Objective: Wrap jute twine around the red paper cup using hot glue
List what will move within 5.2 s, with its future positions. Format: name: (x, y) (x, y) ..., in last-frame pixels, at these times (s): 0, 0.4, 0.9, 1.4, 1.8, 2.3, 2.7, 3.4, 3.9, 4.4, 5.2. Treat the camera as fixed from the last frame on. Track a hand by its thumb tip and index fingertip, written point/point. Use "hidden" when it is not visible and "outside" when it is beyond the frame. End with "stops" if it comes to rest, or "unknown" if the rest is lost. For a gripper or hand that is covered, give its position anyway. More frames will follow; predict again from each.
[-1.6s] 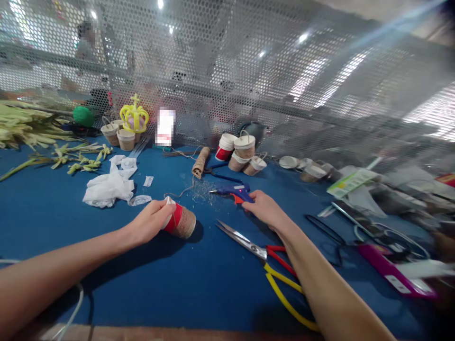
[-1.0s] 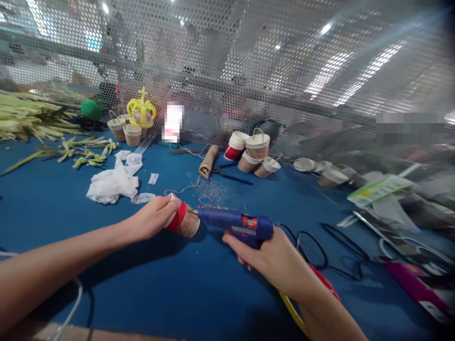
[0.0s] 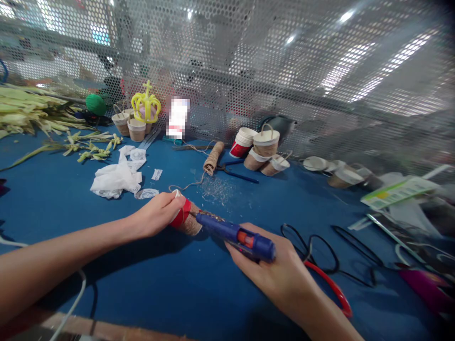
blue hot glue gun: (240, 238) (241, 237) (244, 233) (245, 223) (244, 223) (242, 236) (242, 233) (242, 233) (242, 222) (243, 231) (243, 235)
left hand: (188, 198)/(190, 217) (187, 201)/(191, 219) (188, 206)/(193, 223) (188, 207)/(185, 227) (187, 207)/(185, 226) (189, 202)/(198, 217) (189, 201)/(198, 216) (187, 202)/(193, 217) (185, 208)/(182, 227) (186, 204)/(189, 222) (188, 203)/(195, 220)
right hand: (230, 243)/(235, 252) (231, 242)/(241, 254) (230, 241)/(243, 255) (231, 235)/(241, 249) (231, 234)/(241, 248) (229, 244)/(239, 255) (230, 241)/(241, 253) (230, 242)/(242, 255) (230, 233)/(239, 247) (231, 241)/(245, 258) (228, 244)/(242, 258)

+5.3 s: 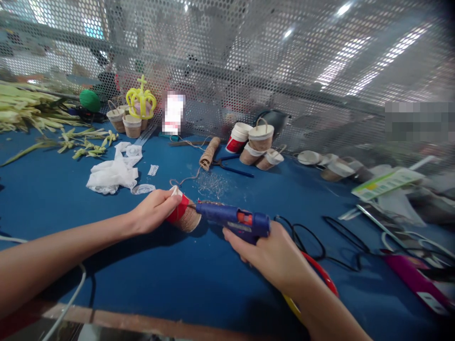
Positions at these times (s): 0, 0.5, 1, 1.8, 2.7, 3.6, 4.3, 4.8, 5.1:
red paper cup partly wrapped in twine: (183, 211) (187, 212) (191, 214) (195, 228) (189, 235) (189, 232) (195, 238) stops
blue hot glue gun: (237, 221) (241, 201) (244, 186) hidden hidden (250, 193) stops
jute twine strand: (188, 178) (188, 178) (188, 178) (208, 200) (209, 205) stops
left hand: (182, 197)/(186, 214) (184, 200)/(178, 221) (188, 208)/(188, 228) (191, 207)/(188, 232) (195, 205)/(188, 230) (193, 202)/(185, 226) (191, 209)/(182, 237) (191, 214)/(178, 241) (192, 211)/(185, 238)
right hand: (224, 230)/(240, 245) (229, 212)/(238, 223) (246, 188)/(256, 200) (210, 184)/(207, 192) (216, 184)/(213, 192) (219, 185)/(217, 193) (210, 189)/(207, 201) (209, 189)/(207, 200) (213, 188)/(211, 197)

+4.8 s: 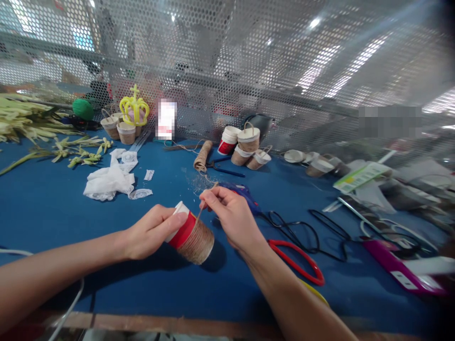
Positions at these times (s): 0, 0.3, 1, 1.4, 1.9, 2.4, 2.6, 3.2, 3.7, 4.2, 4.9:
red paper cup partly wrapped in twine: (192, 237) (190, 237) (192, 233) (189, 223) (182, 204) (182, 205) (182, 205) (183, 205) (184, 206) (182, 206) (188, 229)
jute twine strand: (201, 207) (203, 206) (196, 204) (194, 194) (190, 179) (190, 179) (190, 179) (190, 179) (190, 179) (190, 179) (188, 198)
left hand: (187, 214)/(177, 241) (188, 211)/(183, 237) (181, 212)/(171, 239) (179, 201)/(179, 226) (183, 205)/(187, 199) (181, 212)/(187, 201) (182, 212)/(187, 204) (182, 214)/(189, 203) (183, 212)/(189, 203) (183, 202)/(187, 200) (190, 229)/(183, 229)
right hand: (203, 190)/(201, 200) (206, 189)/(205, 197) (194, 198)/(193, 208) (198, 192)/(192, 206) (190, 204)/(190, 193) (190, 205)/(191, 195) (190, 206)/(191, 195) (190, 206)/(191, 195) (191, 207)/(191, 195) (188, 220)/(192, 196) (196, 203)/(185, 202)

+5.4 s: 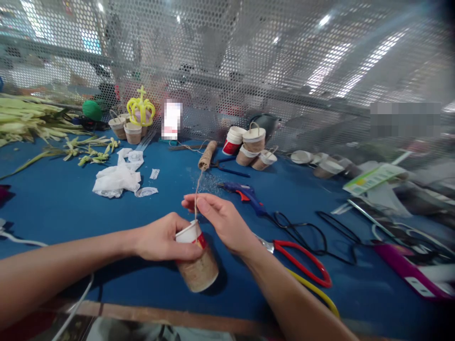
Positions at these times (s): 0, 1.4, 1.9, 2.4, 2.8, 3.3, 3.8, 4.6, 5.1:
red paper cup partly wrapped in twine: (196, 259) (187, 219) (186, 213) stops
blue hot glue gun: (245, 192) (244, 190) (245, 197) (235, 218) (233, 221) (234, 220) (234, 224) (233, 225) (237, 222)
jute twine strand: (196, 200) (195, 189) stops
left hand: (202, 252)/(187, 257) (188, 213)/(186, 222) (184, 204)/(187, 214) (184, 203)/(188, 213) (184, 204)/(189, 213) stops
right hand: (196, 197)/(185, 199) (251, 201)/(250, 199) (232, 208)/(231, 215) (223, 227)/(237, 242) (222, 231)/(236, 246) (223, 229)/(237, 247) (221, 234)/(237, 250) (223, 234)/(240, 253) (226, 232)/(242, 249)

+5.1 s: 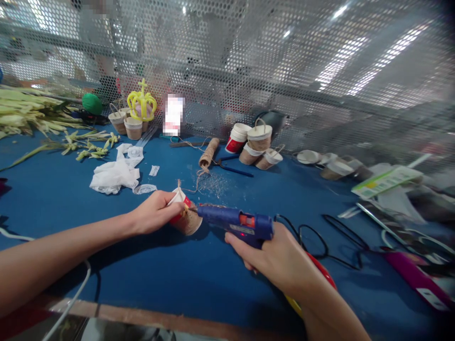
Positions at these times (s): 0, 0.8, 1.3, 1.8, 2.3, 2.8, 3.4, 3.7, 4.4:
left hand: (185, 206)/(190, 215) (185, 209)/(186, 221) (184, 211)/(185, 223) (183, 211)/(177, 222) (183, 210)/(177, 222) (183, 210)/(180, 221) (186, 208)/(189, 218) (183, 211)/(175, 222) (183, 210)/(180, 221)

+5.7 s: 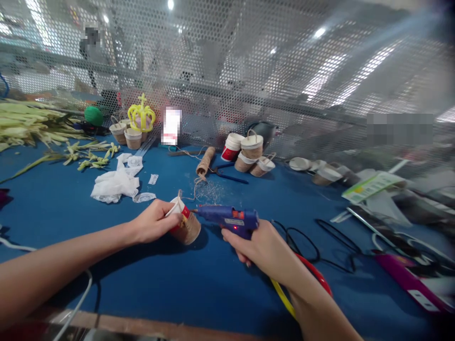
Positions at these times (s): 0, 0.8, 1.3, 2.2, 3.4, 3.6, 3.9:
red paper cup partly wrapped in twine: (184, 224) (184, 222) (187, 225) (190, 235) (186, 232) (188, 234) (189, 234)
blue hot glue gun: (231, 219) (240, 187) (236, 193) (241, 199) stops
jute twine strand: (193, 194) (193, 194) (193, 194) (190, 201) (199, 215) stops
left hand: (182, 218)/(178, 228) (183, 216)/(176, 225) (183, 219)/(171, 228) (184, 235)/(175, 246) (186, 213)/(183, 224) (189, 216)/(185, 228) (188, 216)/(184, 231)
right hand: (222, 229)/(234, 245) (241, 191)/(242, 199) (239, 192)/(240, 196) (194, 197)/(188, 201) (207, 200)/(205, 208) (205, 200)/(203, 206) (203, 201)/(200, 208)

